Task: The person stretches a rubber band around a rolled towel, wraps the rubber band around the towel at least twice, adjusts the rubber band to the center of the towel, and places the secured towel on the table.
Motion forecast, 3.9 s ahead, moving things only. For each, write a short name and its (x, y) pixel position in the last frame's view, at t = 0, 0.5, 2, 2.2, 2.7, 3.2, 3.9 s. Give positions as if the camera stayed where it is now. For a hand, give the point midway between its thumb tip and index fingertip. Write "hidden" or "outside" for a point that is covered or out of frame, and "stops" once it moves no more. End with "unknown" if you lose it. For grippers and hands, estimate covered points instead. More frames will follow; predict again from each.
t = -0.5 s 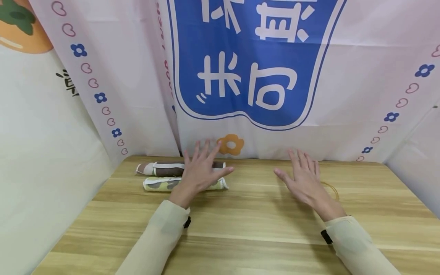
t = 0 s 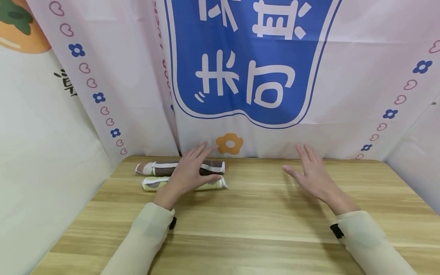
yellow patterned rolled towel: (164, 183) (164, 183) (164, 183) (164, 183) (164, 183) (164, 183) (194, 178)
left hand: (213, 162) (207, 171) (204, 180) (204, 180) (204, 180) (204, 181) (205, 184)
right hand: (285, 154) (296, 159) (325, 177) (326, 181) (325, 186) stops

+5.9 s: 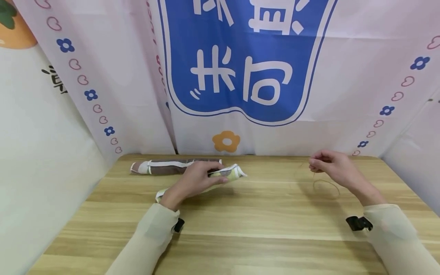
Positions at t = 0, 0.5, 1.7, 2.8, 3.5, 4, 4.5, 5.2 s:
yellow patterned rolled towel: (203, 183) (220, 183) (234, 183) (236, 184) (228, 177) (230, 171) (230, 173) (230, 178)
yellow rubber band: (314, 175) (285, 170) (267, 176) (262, 178) (261, 165) (256, 164) stops
left hand: (222, 177) (237, 177) (252, 182) (256, 178) (246, 167) (242, 156) (240, 161) (240, 156)
right hand: (303, 162) (282, 158) (262, 166) (257, 173) (262, 171) (252, 175) (255, 169) (253, 180)

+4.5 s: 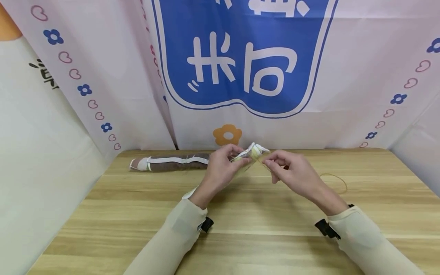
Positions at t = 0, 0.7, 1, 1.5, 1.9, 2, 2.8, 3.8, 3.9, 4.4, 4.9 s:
yellow patterned rolled towel: (232, 170) (232, 175) (233, 174) (236, 177) (234, 174) (235, 172) (235, 172) (223, 170) (222, 170) (224, 169) (226, 172)
yellow rubber band: (259, 160) (258, 160) (254, 163) (253, 164) (257, 164) (256, 163) (260, 157) (268, 163) (267, 165) (262, 170) (262, 172)
left hand: (242, 156) (241, 152) (242, 152) (246, 156) (242, 149) (241, 148) (241, 144) (248, 163) (250, 165) (249, 166) (256, 171)
right hand: (257, 165) (256, 176) (247, 183) (247, 178) (253, 159) (254, 158) (255, 154) (251, 162) (250, 164) (249, 169) (249, 170)

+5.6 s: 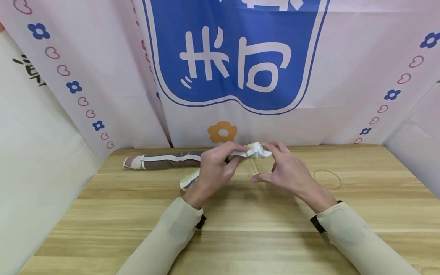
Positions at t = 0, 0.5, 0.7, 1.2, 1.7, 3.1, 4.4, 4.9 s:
yellow patterned rolled towel: (225, 167) (234, 167) (234, 171) (235, 174) (234, 172) (242, 179) (227, 172) (227, 172)
yellow rubber band: (254, 165) (255, 156) (254, 154) (255, 154) (253, 152) (265, 160) (247, 155) (248, 159)
left hand: (241, 152) (241, 147) (240, 145) (242, 145) (240, 144) (252, 154) (234, 140) (235, 140)
right hand: (249, 161) (256, 156) (253, 156) (254, 158) (253, 159) (267, 169) (242, 179) (247, 183)

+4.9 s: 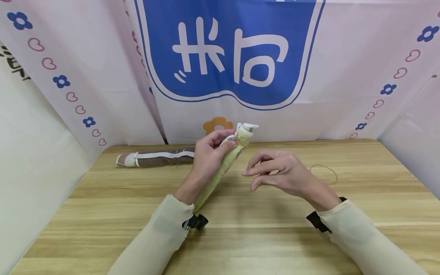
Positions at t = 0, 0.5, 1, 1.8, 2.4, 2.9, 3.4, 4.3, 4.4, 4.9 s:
yellow patterned rolled towel: (223, 170) (222, 170) (220, 168) (225, 166) (227, 165) (230, 164) (229, 171) (219, 171) (219, 172) (221, 166)
yellow rubber band: (244, 156) (247, 154) (245, 146) (252, 144) (248, 143) (251, 152) (257, 150) (257, 165) stops
left hand: (231, 137) (229, 137) (224, 133) (230, 132) (235, 136) (239, 145) (241, 152) (252, 164) (252, 164) (245, 155)
right hand: (243, 181) (244, 160) (250, 145) (251, 146) (246, 150) (248, 145) (249, 147) (243, 166) (243, 168) (246, 161)

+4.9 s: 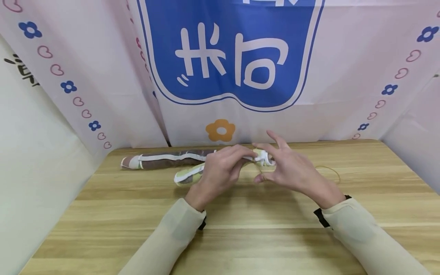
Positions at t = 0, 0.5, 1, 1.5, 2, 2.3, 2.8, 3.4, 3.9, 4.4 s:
yellow patterned rolled towel: (223, 167) (238, 164) (231, 178) (235, 184) (238, 186) (237, 186) (239, 187) (240, 185) (237, 185) (236, 184)
yellow rubber band: (259, 166) (257, 152) (253, 147) (251, 149) (253, 146) (253, 147) (255, 150) (257, 153) stops
left hand: (247, 156) (242, 146) (235, 139) (239, 142) (241, 142) (242, 143) (246, 148) stops
right hand: (247, 163) (255, 153) (252, 155) (249, 153) (250, 153) (250, 153) (252, 152) (253, 155) (255, 165) (252, 163)

